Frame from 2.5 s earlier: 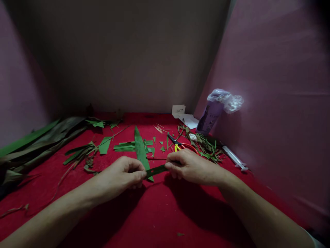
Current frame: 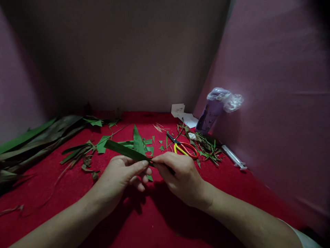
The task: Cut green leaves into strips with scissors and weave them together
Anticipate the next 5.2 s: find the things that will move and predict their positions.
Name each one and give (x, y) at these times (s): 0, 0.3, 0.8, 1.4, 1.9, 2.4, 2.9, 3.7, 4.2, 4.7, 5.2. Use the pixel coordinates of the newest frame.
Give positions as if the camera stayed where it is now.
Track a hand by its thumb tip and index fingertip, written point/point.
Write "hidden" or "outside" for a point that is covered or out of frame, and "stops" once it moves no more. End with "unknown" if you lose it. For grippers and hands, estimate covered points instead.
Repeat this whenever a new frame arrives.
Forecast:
pair of narrow green leaf strips: (145, 159) (143, 158) (136, 160) (138, 160) (138, 161) (139, 159) (147, 158) (150, 160) (149, 162) (150, 164) (147, 163)
left hand: (151, 162)/(152, 167) (149, 161)/(153, 168) (150, 160)/(151, 169) (149, 160)/(152, 174) (151, 160)/(153, 175) (149, 162)/(151, 172) (147, 162)/(151, 161) (149, 158)/(151, 163) (149, 160)/(152, 169) (149, 159)/(149, 159) (145, 155)/(148, 161)
right hand: (159, 165)/(152, 165) (159, 167)/(152, 169) (153, 174)/(151, 166) (152, 169)/(150, 169) (155, 167)/(153, 172) (155, 166)/(158, 171) (156, 165)/(159, 170) (154, 165)/(158, 169) (153, 167)/(157, 171) stops

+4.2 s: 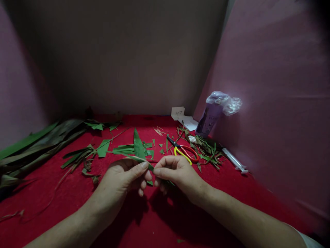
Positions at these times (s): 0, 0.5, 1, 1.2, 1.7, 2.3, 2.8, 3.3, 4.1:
pair of narrow green leaf strips: (150, 166) (151, 169) (148, 167) (154, 160) (157, 160) (150, 170) (159, 160) (168, 155) (165, 151)
left hand: (150, 164)/(152, 173) (149, 163)/(150, 163) (146, 159)/(148, 165) (148, 164)/(145, 159) (146, 158)/(145, 162) (147, 159)/(138, 173) (145, 157)/(145, 168) (129, 153)/(125, 146) (137, 161)/(135, 156)
right hand: (153, 171)/(158, 175) (154, 170)/(158, 174) (153, 172)/(157, 175) (158, 164)/(161, 168) (159, 162)/(160, 164) (151, 170)/(155, 177) (157, 159)/(161, 165) (165, 153)/(163, 146) (146, 192)/(143, 184)

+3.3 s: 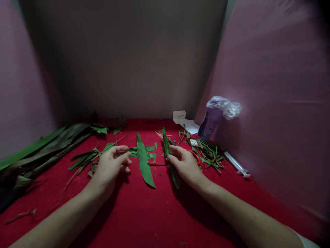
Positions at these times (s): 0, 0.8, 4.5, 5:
pair of narrow green leaf strips: (170, 158) (166, 152) stops
left hand: (133, 156)/(129, 149) (141, 163)/(139, 158) unknown
right hand: (168, 156)/(166, 149) (149, 194)/(146, 186) (148, 202)/(144, 189) (148, 201)/(143, 188)

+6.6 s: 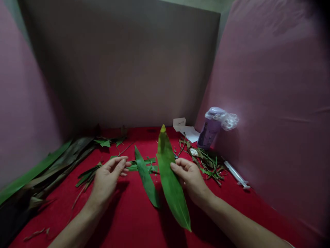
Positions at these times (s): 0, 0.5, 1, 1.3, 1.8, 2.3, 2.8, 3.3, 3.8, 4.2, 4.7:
broad green leaf with yellowed tip: (171, 178) (166, 178) (151, 179) (147, 183) (146, 176) (141, 174) (113, 152) (117, 152) (108, 147) (110, 147) (111, 148)
scissors with yellow and red handles: (182, 165) (182, 165) (182, 165) (182, 165) (182, 165) (182, 165) (183, 164) (164, 182) (167, 193) stops
left hand: (129, 161)/(131, 161) (140, 178)/(144, 171) (140, 167)/(141, 166) (143, 170)/(144, 177) (145, 172)/(148, 173) (144, 173)/(146, 172) (124, 158)/(122, 158) (127, 159)/(124, 158) (120, 155)/(117, 154) (123, 156)/(121, 155) (126, 157)/(124, 156)
right hand: (170, 165)/(173, 171) (165, 165)/(168, 170) (151, 165)/(156, 168) (150, 168)/(153, 173) (152, 176)/(155, 175) (163, 166)/(160, 168) (190, 167)/(185, 161) (157, 191)/(158, 173) (163, 210)/(161, 189) (160, 212)/(160, 190) (158, 214)/(161, 193)

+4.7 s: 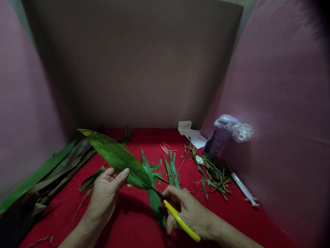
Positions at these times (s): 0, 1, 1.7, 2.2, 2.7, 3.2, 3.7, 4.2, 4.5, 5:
broad green leaf with yellowed tip: (116, 158) (119, 159) (121, 159) (122, 161) (123, 162) (128, 165) (129, 168) (132, 171) (132, 172) (136, 176)
left hand: (131, 170)/(129, 166) (133, 173)/(129, 166) (134, 174)/(128, 168) (135, 175)/(130, 169) (135, 176)/(131, 171) (138, 179)/(132, 174) (140, 180)/(134, 175) (143, 182)/(138, 178) (144, 183)/(139, 182) (147, 187)/(141, 184)
right hand: (164, 234)/(166, 208) (165, 228)/(165, 206) (161, 229)/(164, 209) (163, 230)/(164, 208) (158, 235)/(165, 211) (158, 236)/(162, 206) (159, 227)/(160, 207) (158, 227)/(160, 206) (157, 227)/(159, 205) (156, 228)/(159, 203)

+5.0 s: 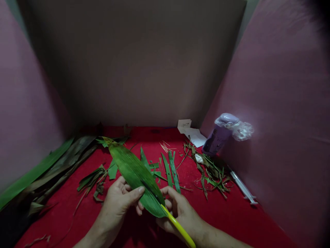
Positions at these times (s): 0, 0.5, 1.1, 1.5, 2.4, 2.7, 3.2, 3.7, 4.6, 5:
broad green leaf with yellowed tip: (135, 175) (146, 190) (149, 193) (151, 199) (155, 205) (154, 205) (161, 208) (167, 193) (191, 192) (183, 175)
scissors with yellow and red handles: (167, 212) (166, 210) (166, 211) (166, 211) (167, 210) (166, 211) (167, 207) (169, 200) (186, 185) (180, 184)
slender green leaf half: hidden hidden hidden hidden hidden hidden hidden (156, 220) (145, 157) (147, 161)
left hand: (146, 187)/(140, 183) (157, 202)/(152, 191) (144, 184)/(141, 178) (151, 192)/(147, 186) (142, 180)/(137, 176) (142, 181)/(135, 176) (157, 197)/(153, 188) (163, 210)/(160, 202) (137, 173)/(133, 163) (140, 178)/(138, 170)
right hand: (155, 228)/(158, 202) (152, 226)/(158, 199) (154, 230)/(157, 200) (153, 228)/(157, 200) (155, 226)/(158, 201) (153, 229)/(157, 202) (155, 221)/(158, 194) (157, 210)/(161, 192) (193, 176)/(177, 184) (170, 185)/(177, 166)

